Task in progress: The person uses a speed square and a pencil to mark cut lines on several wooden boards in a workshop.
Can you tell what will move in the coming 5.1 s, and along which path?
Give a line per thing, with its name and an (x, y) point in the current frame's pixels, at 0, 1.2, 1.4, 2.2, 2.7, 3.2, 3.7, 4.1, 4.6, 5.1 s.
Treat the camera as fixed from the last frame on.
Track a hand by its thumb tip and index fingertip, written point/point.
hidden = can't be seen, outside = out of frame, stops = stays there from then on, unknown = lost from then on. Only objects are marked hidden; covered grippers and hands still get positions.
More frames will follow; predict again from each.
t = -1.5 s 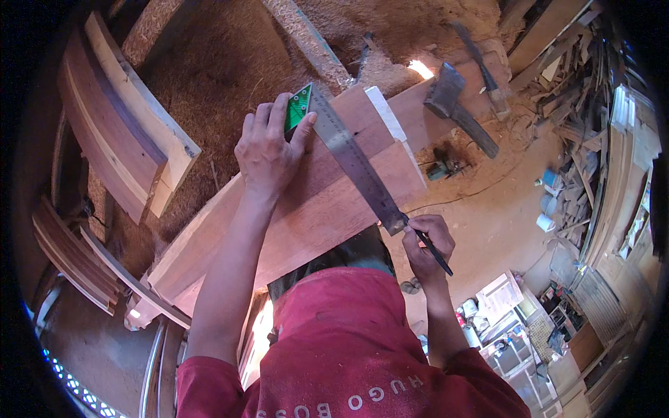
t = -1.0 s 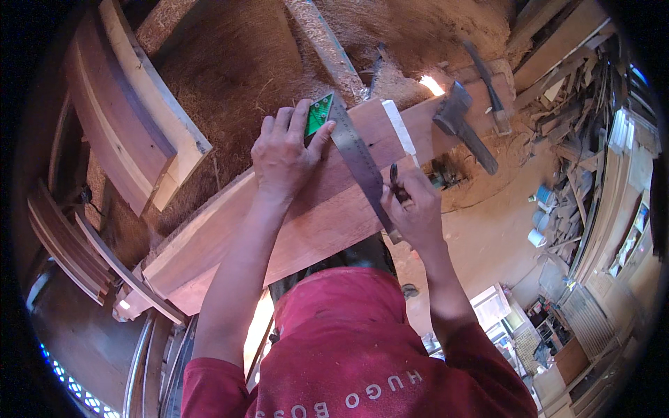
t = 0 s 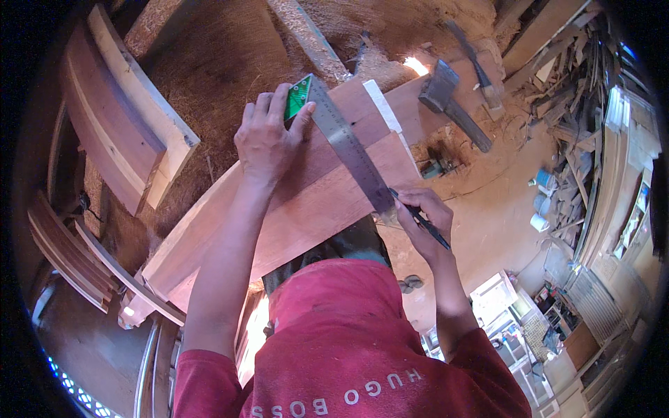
steel try square with green handle: (341, 136) (342, 142) (339, 135) (126, 248) (181, 303) (166, 268) (178, 271) stops
black marking pen: (422, 220) (379, 139) (415, 204) (353, 181) (182, 258) (154, 215) (158, 215) stops
left hand: (312, 108)/(288, 88) (310, 109)/(285, 89) (311, 109)/(287, 88) (162, 256)/(149, 251) (204, 275)/(183, 277) (172, 242)/(150, 245) (170, 234)/(154, 232) (168, 233)/(159, 232) stops
right hand: (401, 205)/(403, 199) (353, 126)/(354, 119) (394, 191)/(395, 184) (319, 184)/(310, 162) (185, 273)/(178, 263) (156, 225)/(157, 219) (165, 231)/(167, 224) stops

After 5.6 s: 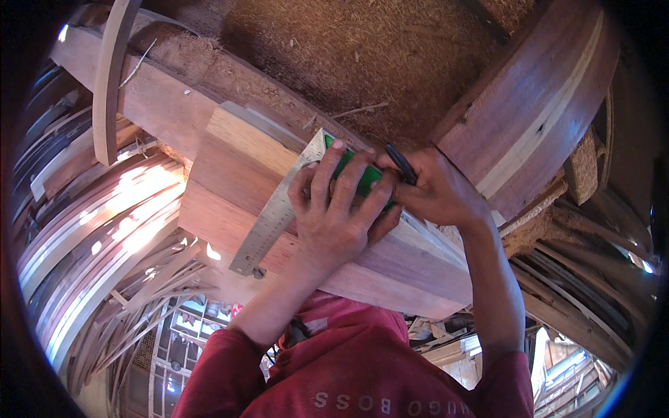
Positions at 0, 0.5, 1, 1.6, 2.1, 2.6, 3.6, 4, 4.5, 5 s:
steel try square with green handle: (284, 196) (284, 196) (291, 200) (318, 167) (329, 153) (321, 167) (316, 166) (309, 177) (323, 161) (321, 163)
black marking pen: (401, 165) (399, 163) (520, 169) (257, 244) (249, 238) (279, 193) (245, 253) (255, 210) (302, 176) (236, 251)
left hand: (398, 205)/(385, 177) (396, 203)/(386, 176) (403, 200)/(391, 173) (417, 199)/(403, 160) (417, 192)/(405, 157) (383, 136)/(376, 118) (409, 201)/(404, 159) (417, 172)/(406, 144) (414, 167)/(404, 132) (420, 188)/(408, 150)
right hand: (391, 193)/(374, 171) (388, 191)/(377, 174) (477, 157)/(452, 136) (248, 257)/(246, 247) (243, 252)/(245, 244) (268, 205)/(270, 199) (250, 252)/(243, 250) (252, 224)/(253, 217) (292, 181)/(288, 170) (233, 260)/(231, 252)

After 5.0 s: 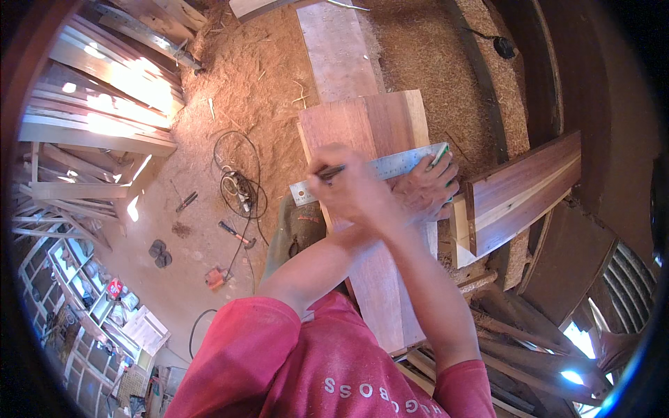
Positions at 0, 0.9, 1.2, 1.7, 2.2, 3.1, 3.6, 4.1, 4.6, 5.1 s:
steel try square with green handle: (389, 166) (402, 163) (372, 168) (454, 261) (377, 359) (322, 359) (339, 337) (375, 334) (375, 336) (363, 347)
black marking pen: (329, 172) (347, 182) (279, 193) (457, 323) (396, 337) (306, 345) hidden hidden hidden hidden
wide reddish-brown board with pale edge: (380, 219) (380, 219) (380, 219) (380, 219) (380, 219) (389, 267) (397, 289) (419, 270) (496, 191) (479, 172)
left hand: (448, 207)/(451, 183) (449, 209)/(453, 187) (443, 211)/(448, 185) (442, 278)/(470, 257) (387, 340)/(419, 332) (412, 239)/(418, 207) (403, 270)/(424, 236) (413, 258)/(432, 214) (503, 168)/(494, 138) (506, 154)/(483, 133)
right hand: (314, 179)/(319, 171) (351, 181)/(354, 174) (272, 195)/(279, 192) (463, 314)/(454, 302) (373, 376)/(365, 361) (328, 357)/(326, 348) (345, 335)/(341, 324) (380, 328)/(378, 313) (380, 330)/(377, 319) (363, 341)/(357, 337)

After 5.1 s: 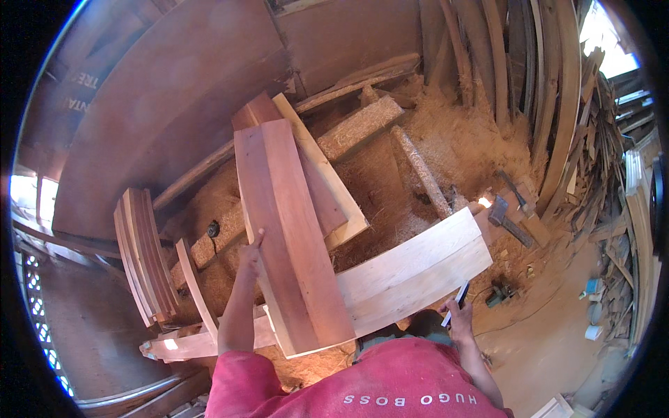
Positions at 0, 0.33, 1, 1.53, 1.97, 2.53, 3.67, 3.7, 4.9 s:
steel try square with green handle: (460, 296) (472, 286) (495, 278) (481, 289) (502, 311) (465, 265) (450, 250) (451, 251) (453, 245)
wide reddish-brown board with pale edge: (290, 232) (309, 226) (299, 236) (274, 183) (280, 172) (279, 163) stops
left hand: (262, 230)/(264, 239) (260, 223)/(250, 229) (307, 323)/(314, 316) (275, 274)/(285, 270) (273, 243)/(280, 238) (434, 303)/(438, 276) (440, 293)/(459, 263) (440, 294)/(458, 264) (445, 294)/(464, 260)
right hand: (449, 299)/(446, 305) (459, 291)/(458, 295) (492, 275)/(488, 278) (474, 289)/(470, 291) (495, 308)/(492, 310) (463, 294)/(463, 287) (447, 279)/(445, 275) stops

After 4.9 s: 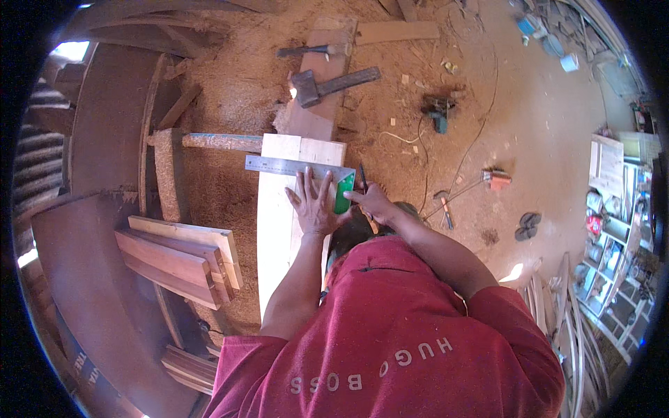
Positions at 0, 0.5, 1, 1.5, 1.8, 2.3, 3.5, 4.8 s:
steel try square with green handle: (309, 169) (313, 178) (311, 177) (313, 177) (311, 177) (287, 171) (296, 173) (311, 165)
black marking pen: (364, 180) (365, 189) (362, 189) (362, 189) (405, 153) (284, 155) (312, 164) (424, 183)
right hand: (346, 195)/(344, 190) (345, 202)/(344, 198) (343, 200)/(343, 196) (343, 201)/(343, 197) (389, 160)/(383, 165) (280, 162)/(281, 156) (307, 170)/(306, 163) (417, 185)/(418, 183)

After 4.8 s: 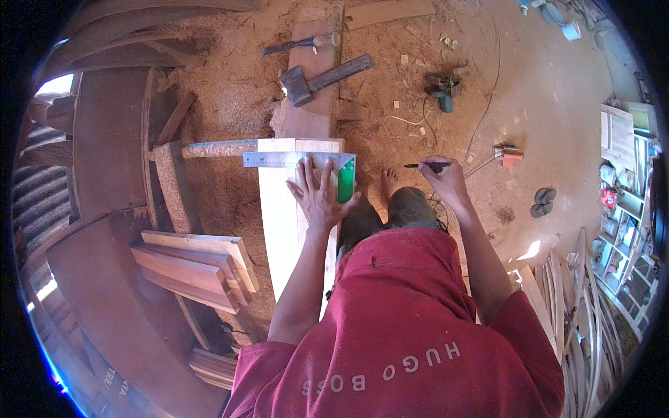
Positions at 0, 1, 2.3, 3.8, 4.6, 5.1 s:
steel try square with green handle: (307, 160) hidden (285, 159) (318, 245) (335, 313) (317, 310)
black marking pen: (429, 165) (417, 158) (263, 144) (401, 182) (289, 254) (289, 274)
right hand: (421, 168)/(423, 166) (409, 160)/(409, 157) (263, 152)/(264, 146) (396, 190)/(404, 190) (288, 261)/(294, 251) (288, 279)/(293, 272)

